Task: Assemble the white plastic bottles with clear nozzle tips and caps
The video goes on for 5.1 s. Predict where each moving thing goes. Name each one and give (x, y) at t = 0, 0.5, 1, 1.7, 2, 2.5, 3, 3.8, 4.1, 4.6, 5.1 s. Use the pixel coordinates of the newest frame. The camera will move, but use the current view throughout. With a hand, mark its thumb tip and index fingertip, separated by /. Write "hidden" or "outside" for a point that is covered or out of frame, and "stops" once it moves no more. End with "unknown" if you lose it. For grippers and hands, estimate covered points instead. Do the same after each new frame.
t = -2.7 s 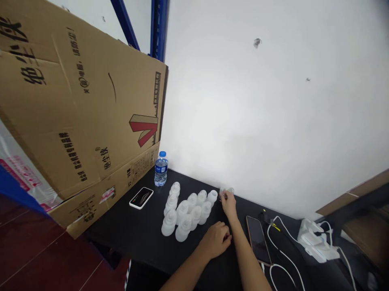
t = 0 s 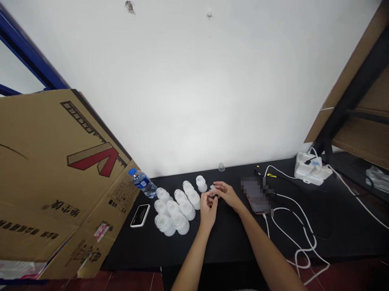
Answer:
clear nozzle tip cap: (213, 189) (216, 187) (214, 188) (212, 190) (211, 190) (210, 192) (209, 191) (224, 180) (207, 172) (194, 174) (215, 170)
white plastic bottle: (202, 184) (202, 184) (202, 184) (202, 184) (202, 184) (202, 184) (202, 184) (202, 184) (202, 184) (202, 186) (216, 187)
left hand: (216, 196)/(214, 194) (213, 195)/(213, 194) (213, 195)/(213, 195) (213, 195)/(216, 193) (215, 196)/(217, 195) (215, 196)/(218, 192) (211, 193)/(215, 196) (220, 199)/(222, 197) (223, 202)/(227, 201) (224, 205)/(226, 202) (219, 202)/(222, 197)
right hand: (214, 190)/(214, 184) (216, 187)/(216, 185) (214, 189)/(214, 186) (213, 195)/(212, 188) (212, 196)/(211, 189) (211, 198)/(211, 190) (212, 194)/(211, 188) (228, 177)/(229, 185) (210, 172)/(212, 176) (196, 173)/(198, 176) (219, 169)/(221, 174)

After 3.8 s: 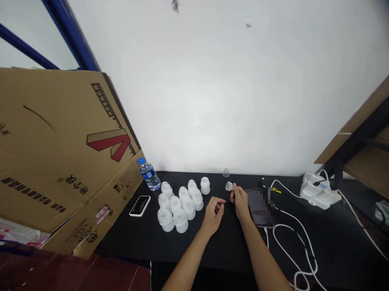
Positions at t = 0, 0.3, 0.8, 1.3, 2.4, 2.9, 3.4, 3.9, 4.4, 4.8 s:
clear nozzle tip cap: (229, 186) (214, 175) (200, 174) (222, 175) (228, 182) (227, 186) (224, 189) stops
white plastic bottle: (205, 186) (205, 186) (205, 188) (219, 192) (215, 200) (217, 202) stops
left hand: (223, 205)/(225, 202) (225, 208)/(229, 208) (226, 211)/(228, 208) (222, 207)/(225, 203) (219, 201)/(213, 193) (219, 201)/(216, 193) stops
right hand: (234, 184)/(233, 192) (217, 176)/(218, 180) (203, 174)/(204, 178) (226, 175)/(226, 180) (233, 180)/(234, 185) (231, 181)/(230, 184) (227, 183)/(223, 183) (226, 183)/(227, 188) stops

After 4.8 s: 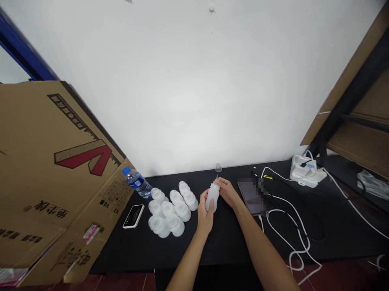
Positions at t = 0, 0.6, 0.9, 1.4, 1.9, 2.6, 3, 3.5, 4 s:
clear nozzle tip cap: (216, 185) (216, 185) (215, 185) (215, 185) (215, 186) (213, 186) (214, 185) (210, 183) (205, 181)
left hand: (211, 198)/(209, 190) (210, 198)/(210, 190) (212, 198)/(210, 189) (214, 199)/(208, 188) (210, 197)/(210, 190) (208, 197)/(210, 190) (212, 197)/(213, 190) (208, 198)/(209, 190) (204, 198)/(200, 186)
right hand: (216, 180)/(216, 184) (216, 179)/(217, 185) (215, 180)/(212, 182) (214, 180)/(215, 185) (215, 180)/(212, 182) (214, 183)/(209, 185) (211, 185)/(208, 186) (218, 177)/(209, 182) (216, 175)/(218, 164)

